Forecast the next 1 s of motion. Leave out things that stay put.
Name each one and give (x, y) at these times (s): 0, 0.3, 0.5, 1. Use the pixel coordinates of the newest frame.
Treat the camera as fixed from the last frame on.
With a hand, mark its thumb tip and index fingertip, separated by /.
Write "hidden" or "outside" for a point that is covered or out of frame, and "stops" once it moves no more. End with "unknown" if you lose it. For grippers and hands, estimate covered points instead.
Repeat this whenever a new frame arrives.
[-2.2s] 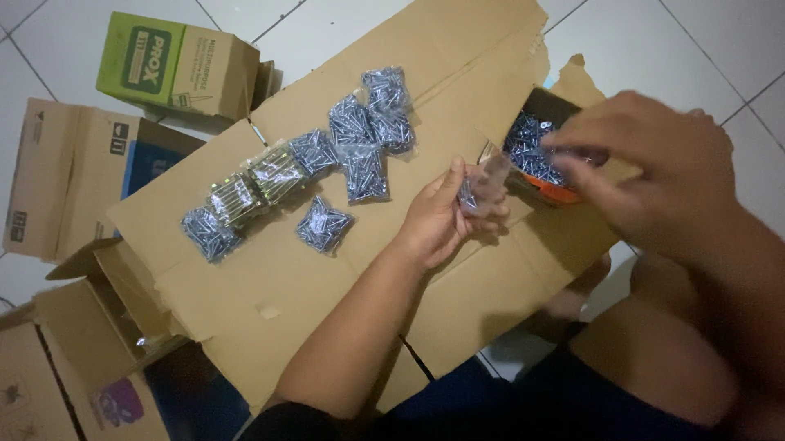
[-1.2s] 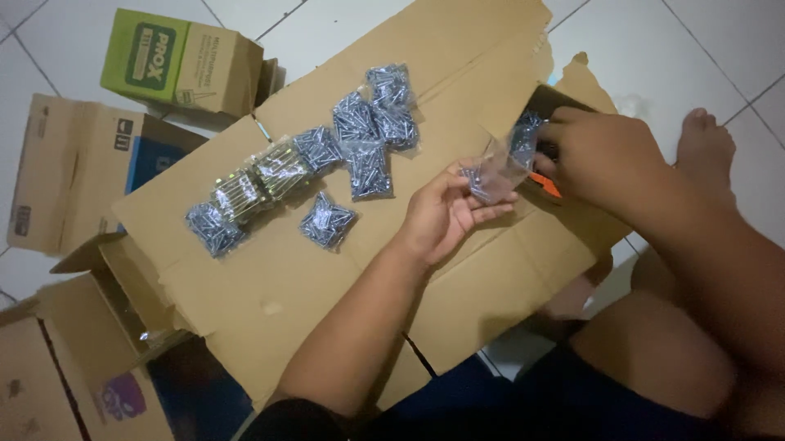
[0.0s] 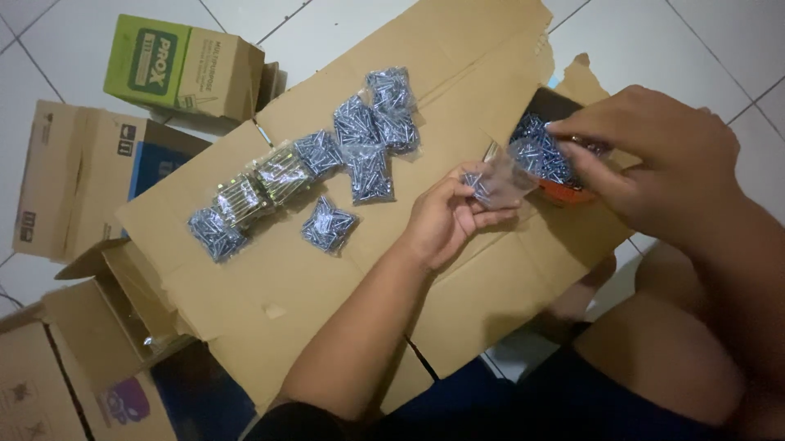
right hand: (571, 144)/(557, 128) (584, 129)/(575, 118) (633, 115)/(618, 107) outside

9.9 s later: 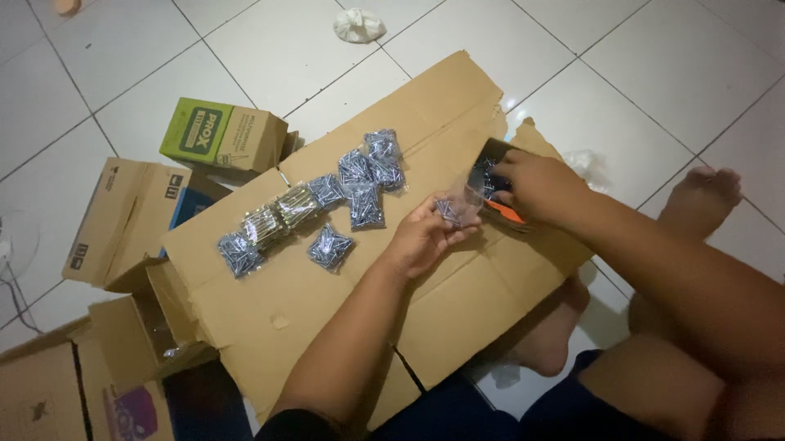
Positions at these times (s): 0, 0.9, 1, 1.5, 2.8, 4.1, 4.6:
right hand: (500, 198)/(495, 181) (512, 180)/(502, 173) (503, 171)/(495, 161) (491, 196)/(479, 187) (508, 200)/(504, 190) (479, 196)/(466, 180) (504, 186)/(506, 176)

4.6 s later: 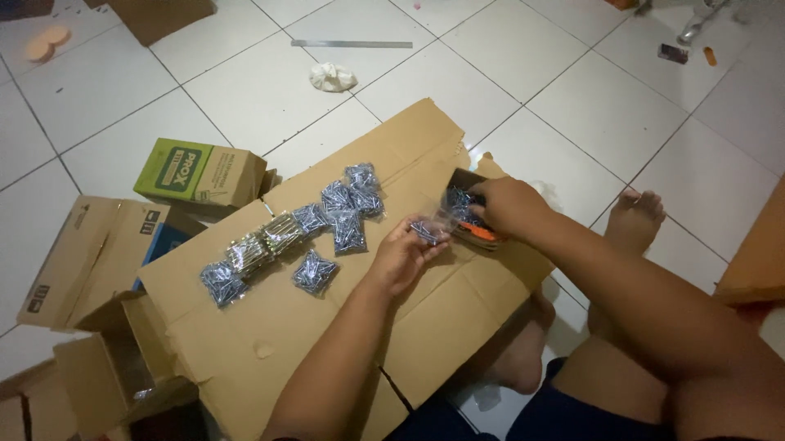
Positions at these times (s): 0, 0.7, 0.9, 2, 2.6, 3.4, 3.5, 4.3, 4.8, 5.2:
right hand: (473, 208)/(474, 199) (475, 214)/(470, 205) (474, 192)/(467, 180) (466, 225)/(459, 216) (465, 217)/(457, 208) (464, 211)/(456, 199) (471, 198)/(466, 190) (469, 205)/(471, 208) (452, 211)/(446, 206) (475, 217)/(472, 208)

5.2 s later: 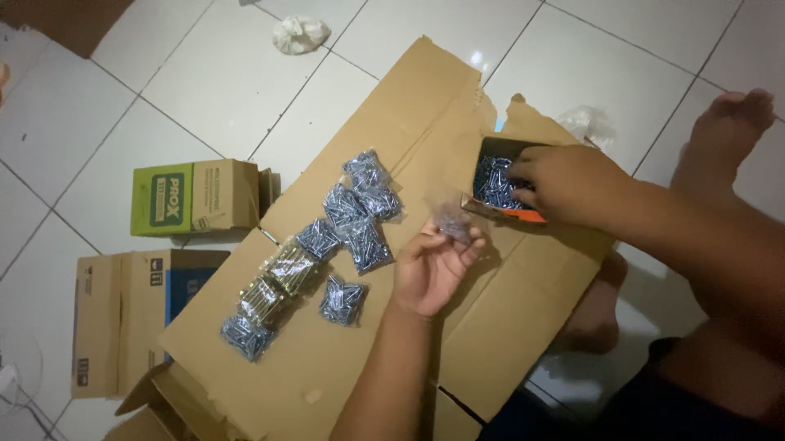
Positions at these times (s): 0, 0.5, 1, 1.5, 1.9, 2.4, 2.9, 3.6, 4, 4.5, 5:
small clear plastic bag partly filled with screws: (451, 222) (455, 218) (471, 223) (466, 224) (456, 220) (448, 219) (449, 216) (453, 219) (479, 220) (477, 227) (466, 227)
left hand: (446, 240)/(452, 213) (451, 240)/(453, 209) (466, 244)/(466, 213) (463, 241)/(464, 213) (450, 238)/(450, 207) (448, 227)/(446, 209) (446, 234)/(444, 206) (457, 241)/(455, 204) (469, 248)/(476, 211) (465, 237)/(475, 211) (448, 218)/(459, 213)
right hand: (517, 192)/(511, 178) (514, 185)/(509, 173) (511, 212)/(498, 206) (507, 224)/(482, 208) (513, 194)/(509, 183) (511, 193)/(510, 187) (512, 174)/(506, 169) (495, 218)/(482, 199) (503, 234)/(490, 220) (500, 241)/(498, 235) (492, 239)/(491, 239)

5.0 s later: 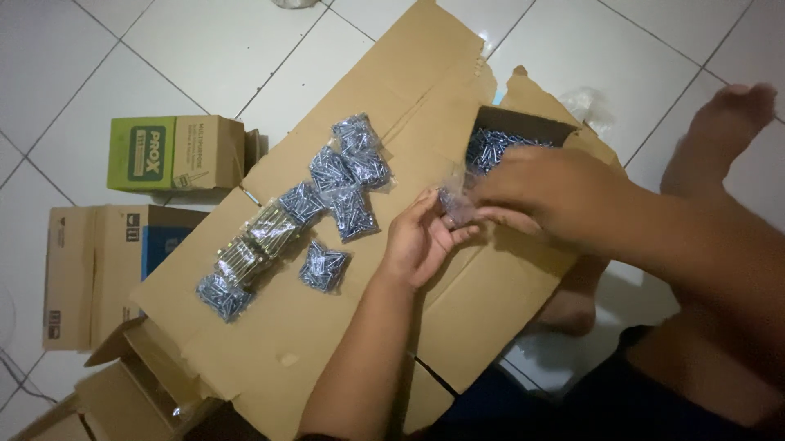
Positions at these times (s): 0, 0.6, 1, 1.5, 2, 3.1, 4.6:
small clear plastic bag partly filled with screws: (456, 201) (455, 199) (455, 200) (456, 199) (457, 200) (444, 196) (438, 210)
right hand: (482, 214)/(481, 214) (480, 228)/(475, 206) (484, 221)/(477, 212) (503, 168)/(500, 154) (501, 159)/(498, 148) (688, 203)/(675, 185) outside/(769, 274)

